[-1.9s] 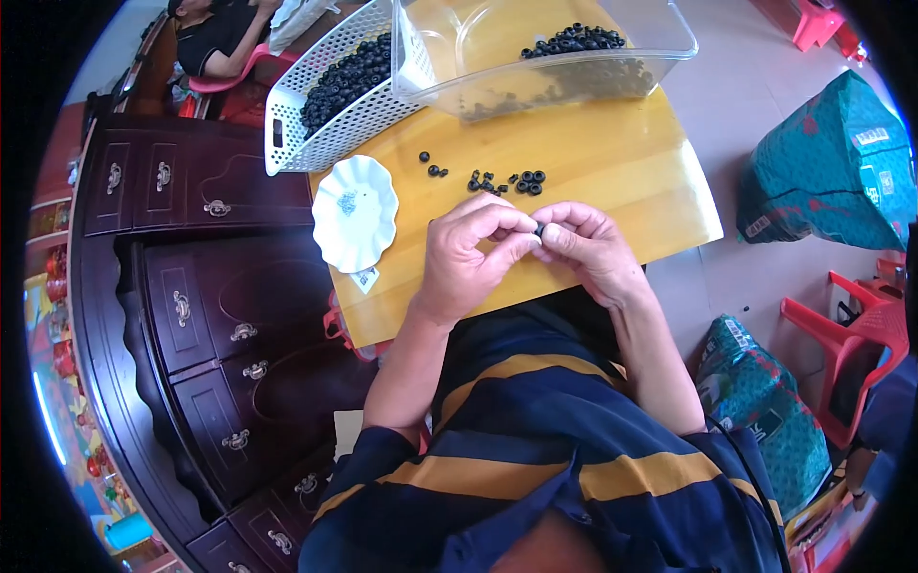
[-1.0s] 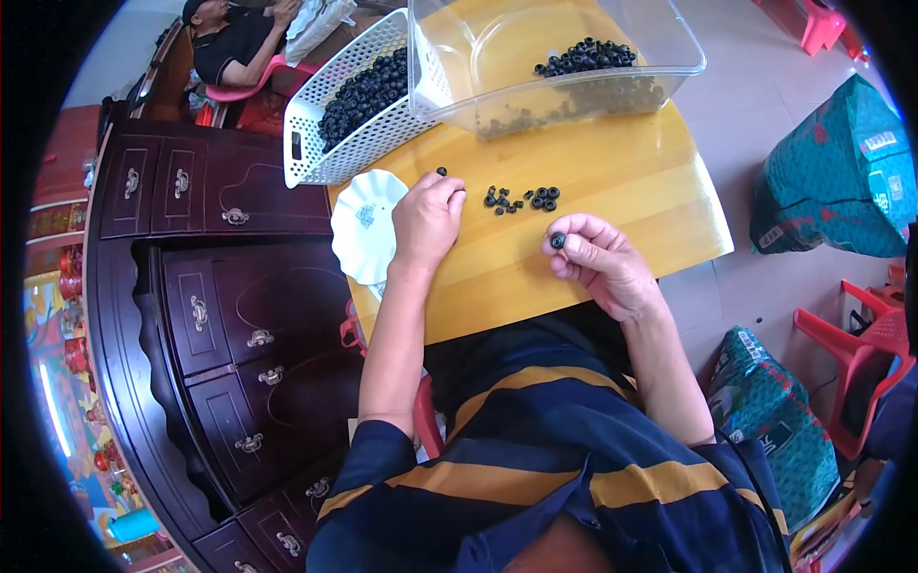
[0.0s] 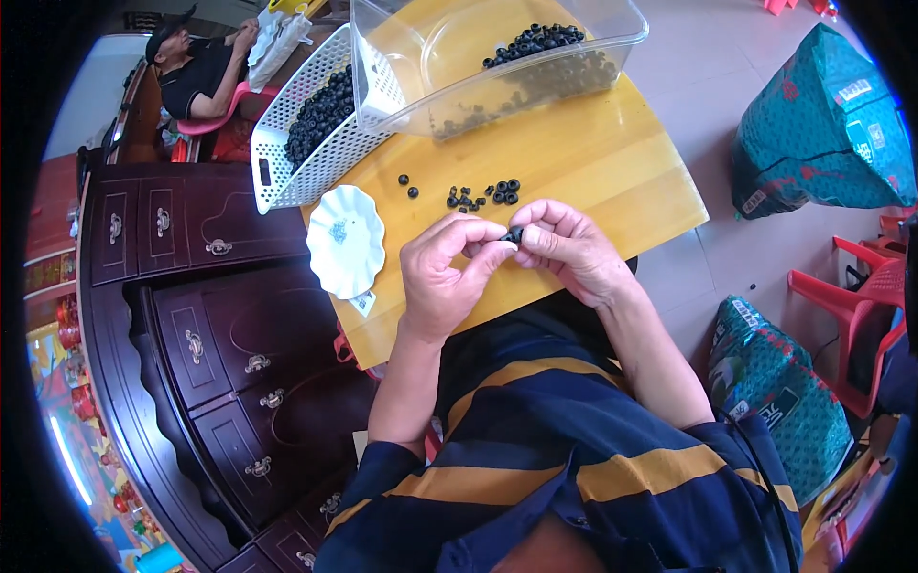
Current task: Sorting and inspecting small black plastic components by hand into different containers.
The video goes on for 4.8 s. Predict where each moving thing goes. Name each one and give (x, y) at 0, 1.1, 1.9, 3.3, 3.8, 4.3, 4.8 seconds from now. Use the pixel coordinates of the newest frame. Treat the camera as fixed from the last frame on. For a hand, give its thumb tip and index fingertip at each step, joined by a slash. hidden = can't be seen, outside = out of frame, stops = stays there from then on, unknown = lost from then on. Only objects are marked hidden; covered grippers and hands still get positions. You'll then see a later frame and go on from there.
round black plastic bead: (516, 235) (516, 257) (504, 267) hidden hidden hidden hidden
round black plastic bead: (419, 245) (419, 245) (419, 245) (419, 245) (472, 244) (566, 189) (572, 184)
left hand: (508, 244)/(498, 234) (527, 277)/(509, 250) (517, 283)/(501, 256) (419, 253)/(409, 239) (474, 253)/(467, 242) (492, 244)/(490, 220) (508, 232)/(505, 226)
right hand: (529, 231)/(518, 224) (525, 245)/(513, 238) (518, 263)/(530, 250) (528, 236)/(543, 229) (519, 237)/(521, 234) (575, 183)/(556, 181) (588, 176)/(565, 167)

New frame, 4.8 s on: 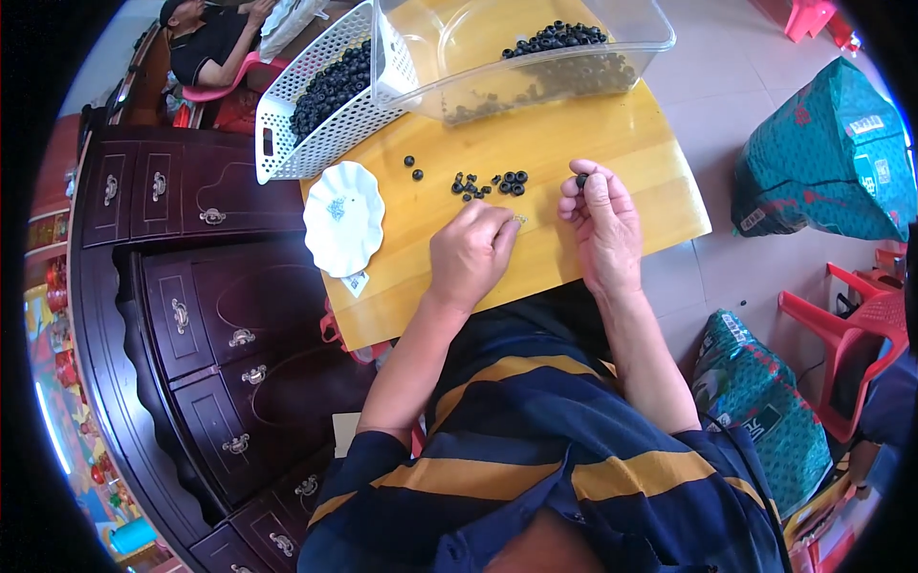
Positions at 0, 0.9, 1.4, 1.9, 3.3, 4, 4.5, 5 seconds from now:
round black plastic bead: (581, 180) (573, 185) (554, 195) (522, 221) (523, 220) (522, 222) (518, 227) (513, 236)
small black plastic insert: (496, 179) (496, 179) (496, 179) (496, 179) hidden (501, 222) (510, 228) hidden
left hand: (511, 223)/(508, 216) (489, 215)/(496, 201) (483, 231)/(483, 224) (487, 230)/(482, 222) (462, 155)/(458, 145) (502, 232)/(497, 218) (513, 238)/(503, 225) (512, 248)/(499, 237)
right hand: (598, 174)/(576, 164) (590, 177)/(565, 168) (565, 186)/(552, 176) (535, 214)/(525, 206) (537, 216)/(518, 206) (535, 218)/(519, 208) (528, 225)/(515, 217) (525, 232)/(511, 225)

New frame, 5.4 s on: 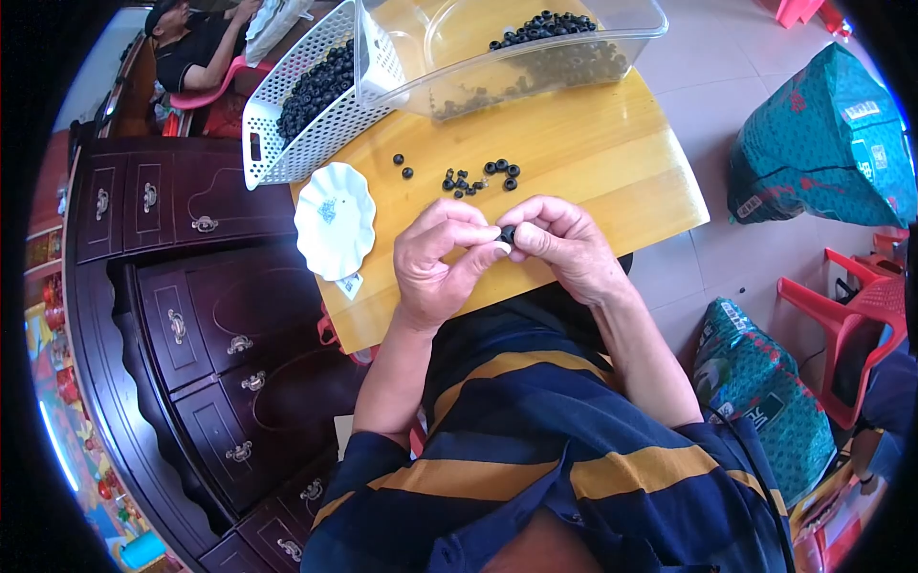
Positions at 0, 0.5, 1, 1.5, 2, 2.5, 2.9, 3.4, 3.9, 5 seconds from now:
round black plastic bead: (508, 233) (503, 251) (496, 265) (347, 165) hidden hidden hidden hidden hidden hidden
round black plastic bead: (407, 173) (407, 173) (407, 173) (407, 173) (407, 173) (419, 185) (500, 234) (539, 194) (536, 195) (518, 204)
left hand: (508, 248)/(495, 236) (503, 271)/(503, 239) (505, 284)/(501, 262) (359, 173)/(352, 157) (382, 176)/(377, 162) (423, 191)/(419, 183) (499, 240)/(502, 221) (485, 195)/(478, 175) (483, 191)/(477, 185) (505, 201)/(502, 197)
right hand: (519, 230)/(506, 225) (513, 245)/(517, 230) (507, 265)/(521, 239) (504, 251)/(516, 234) (506, 241)/(517, 231) (504, 237)/(508, 231) (513, 223)/(498, 221) (549, 188)/(531, 179) (546, 191)/(527, 180) (525, 206)/(516, 190)

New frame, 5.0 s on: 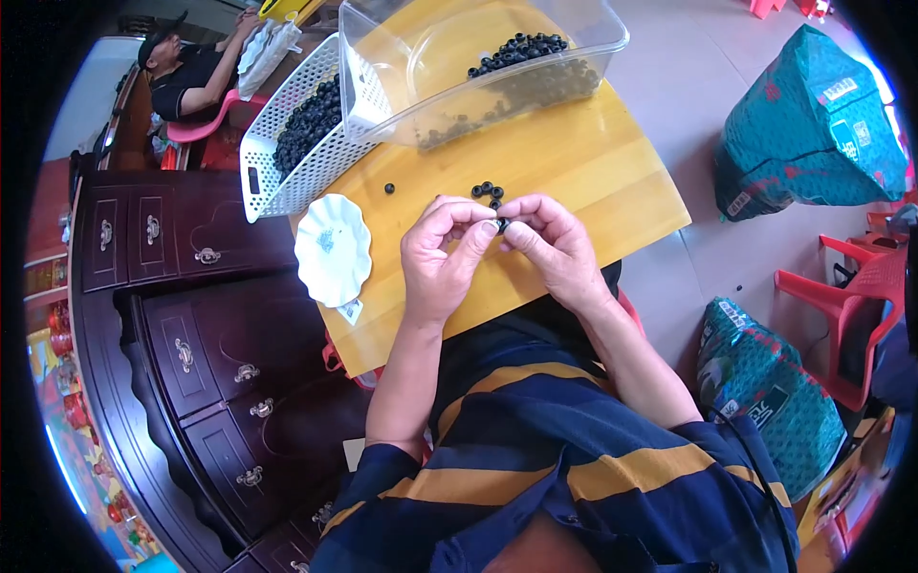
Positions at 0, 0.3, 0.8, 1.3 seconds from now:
left hand: (490, 222)/(488, 219) (495, 237)/(493, 230) (456, 226)/(448, 209) (441, 202)/(435, 198)

